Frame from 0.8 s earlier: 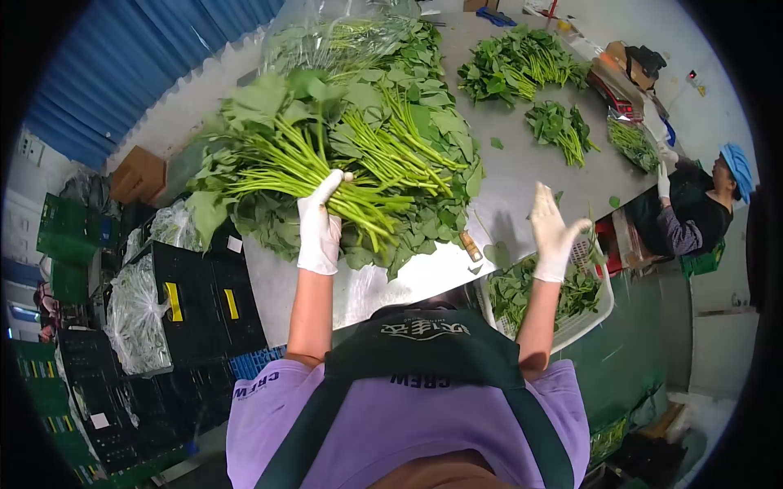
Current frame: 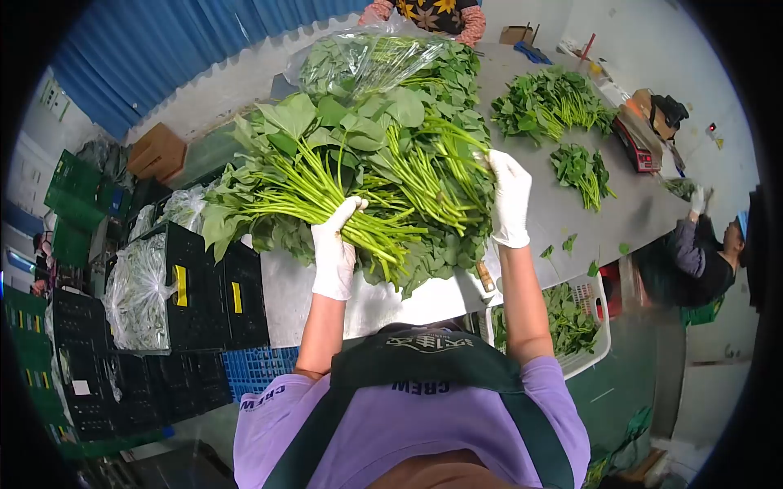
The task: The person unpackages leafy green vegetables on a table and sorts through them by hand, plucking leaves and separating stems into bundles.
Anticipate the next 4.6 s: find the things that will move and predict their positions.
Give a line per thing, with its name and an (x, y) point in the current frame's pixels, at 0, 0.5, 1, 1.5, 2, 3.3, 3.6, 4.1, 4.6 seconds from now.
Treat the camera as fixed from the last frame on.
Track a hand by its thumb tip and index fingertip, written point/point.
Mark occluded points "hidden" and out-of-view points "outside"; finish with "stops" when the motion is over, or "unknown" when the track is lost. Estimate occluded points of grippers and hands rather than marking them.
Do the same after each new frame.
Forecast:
large bunch of leafy stems: (312, 189) (313, 189) (306, 179) (311, 173) (319, 186) (334, 166) (301, 185) (311, 212) (239, 285)
few long leafy stems: (450, 130) (465, 88) (363, 121) hidden hidden hidden hidden hidden hidden
left hand: (349, 204)/(350, 197) (358, 204)/(360, 198) (365, 201)/(362, 187) (359, 202)/(346, 183) (369, 215)/(355, 195) (381, 187)/(371, 171) (360, 198)/(337, 180) (355, 256)/(343, 238) (285, 312)/(277, 294)
right hand: (494, 156)/(485, 154) (448, 195)/(454, 188) (415, 237)/(417, 227) (420, 229)/(422, 209) (373, 228)/(370, 207) (602, 275)/(602, 269) (602, 293)/(573, 278) (359, 299)/(358, 238) (306, 325)/(295, 311)

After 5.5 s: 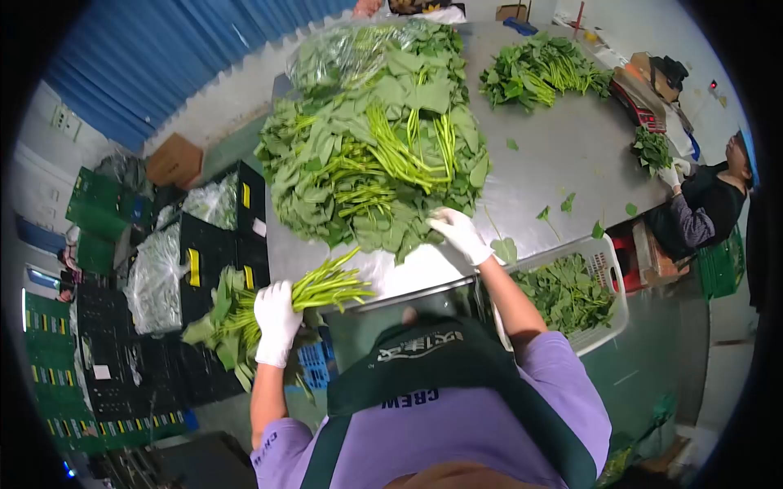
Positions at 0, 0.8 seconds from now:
large bunch of leafy stems: (269, 308) (299, 305)
left hand: (295, 303)/(290, 288) (330, 302)/(322, 285)
right hand: (431, 222)/(431, 214) (538, 267)/(540, 269)

